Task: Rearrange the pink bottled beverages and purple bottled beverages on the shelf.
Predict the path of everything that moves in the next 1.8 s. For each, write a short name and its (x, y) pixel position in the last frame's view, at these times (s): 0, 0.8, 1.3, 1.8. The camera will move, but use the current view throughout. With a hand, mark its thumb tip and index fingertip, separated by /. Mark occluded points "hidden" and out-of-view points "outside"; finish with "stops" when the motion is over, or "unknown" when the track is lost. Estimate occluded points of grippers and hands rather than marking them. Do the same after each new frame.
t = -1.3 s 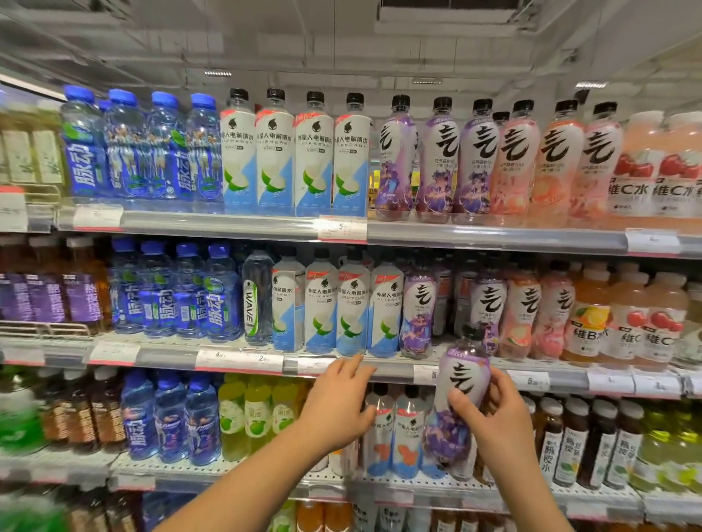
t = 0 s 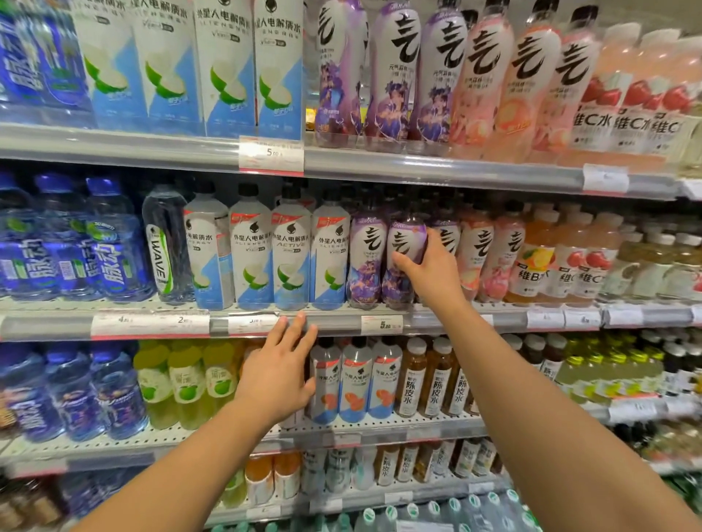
right hand: (395, 255)/(414, 236) (394, 249)/(432, 223) (400, 251)/(427, 216) (407, 266)/(435, 225)

